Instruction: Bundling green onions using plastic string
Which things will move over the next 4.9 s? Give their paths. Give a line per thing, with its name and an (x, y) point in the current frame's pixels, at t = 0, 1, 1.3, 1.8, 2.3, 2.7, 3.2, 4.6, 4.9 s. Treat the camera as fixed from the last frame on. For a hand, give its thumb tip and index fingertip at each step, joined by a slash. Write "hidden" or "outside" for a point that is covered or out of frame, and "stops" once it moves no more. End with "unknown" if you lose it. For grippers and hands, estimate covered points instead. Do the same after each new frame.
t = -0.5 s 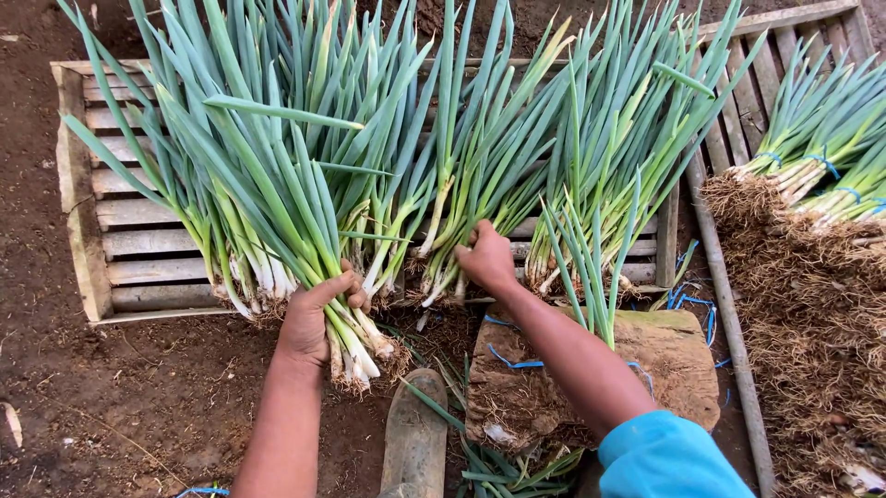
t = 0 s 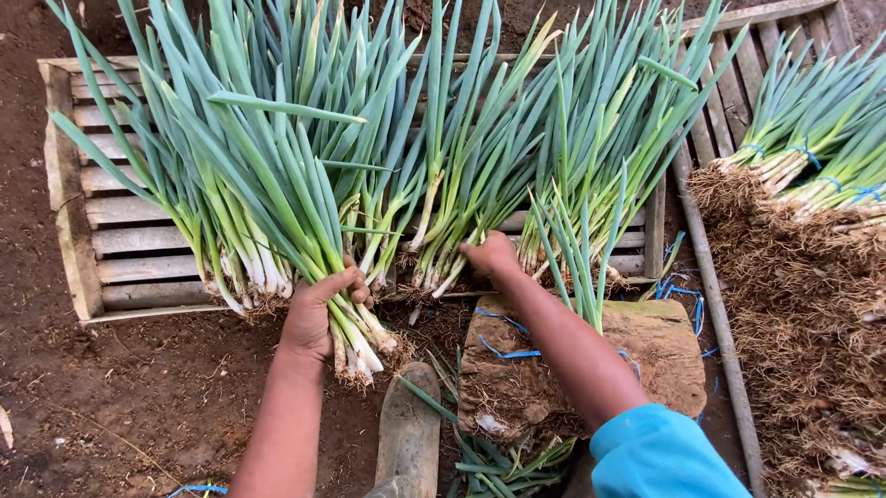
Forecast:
large bunch of green onions: (288, 219) (384, 220) (449, 240) (490, 262) (472, 253) (382, 244) (386, 247) (523, 272) (526, 278)
handful of green onions: (491, 180) (575, 218) (622, 227) (534, 259) hidden hidden hidden hidden hidden
leafy green onion stalk: hidden hidden hidden hidden hidden (611, 176) (512, 186) hidden hidden
left hand: (355, 272)/(351, 263) (444, 289)/(447, 276) (503, 317)/(507, 299) (553, 335)/(540, 307) (537, 341)/(525, 305) (465, 299)/(452, 269) (454, 287)/(454, 281) (575, 378)/(556, 356) (555, 357)/(547, 338)
right hand: (454, 252)/(475, 250) (565, 296)/(544, 281) (612, 328)/(587, 310) (569, 344)/(559, 318) (540, 326)/(530, 307) (597, 228)/(595, 214) (482, 336)/(478, 304) (597, 305)/(589, 248) (558, 318)/(573, 260)

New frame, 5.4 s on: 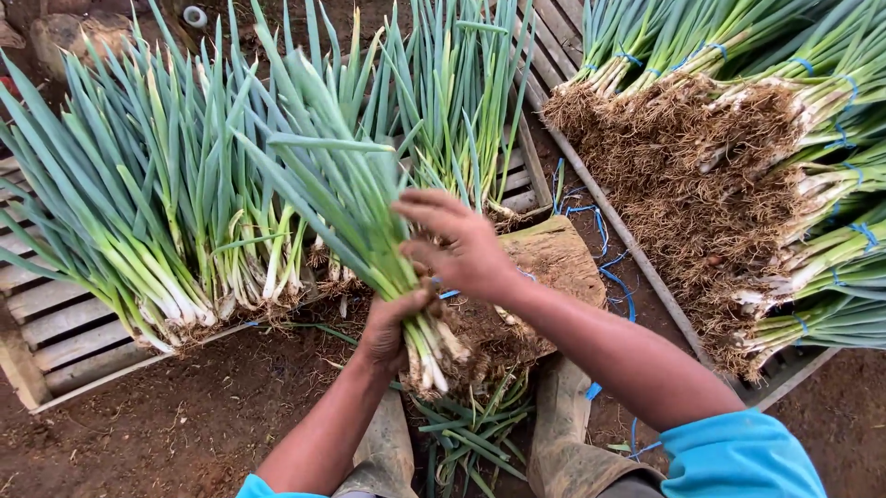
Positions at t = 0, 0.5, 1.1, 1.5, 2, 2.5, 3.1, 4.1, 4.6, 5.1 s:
large bunch of green onions: (360, 221) (337, 227) (392, 217) (398, 209) (376, 210) (411, 192) (411, 198) (326, 198) (372, 202) (436, 211)
short green onion cluster: (478, 208) (472, 235) (466, 236) hidden hidden hidden hidden hidden hidden hidden
blue plastic string: (451, 293) (451, 293) (451, 293) (451, 293) (451, 293) (451, 293) (451, 293) (451, 293) (451, 293) (507, 278)
left hand: (426, 290)/(423, 267) (410, 281)/(404, 262) (468, 276)/(462, 261) (467, 278)/(460, 257) (453, 259)/(446, 244) (461, 270)/(436, 254) (466, 251)/(441, 254) (403, 256)/(393, 239) (434, 284)/(424, 265) (481, 298)/(477, 294)
right hand: (407, 247)/(395, 204) (482, 296)/(490, 254) (479, 301)/(475, 259) (481, 308)/(468, 268) (473, 324)/(471, 294) (483, 292)/(478, 277) (456, 320)/(468, 294) (497, 233)/(499, 224) (476, 246)/(477, 222) (514, 278)/(522, 274)

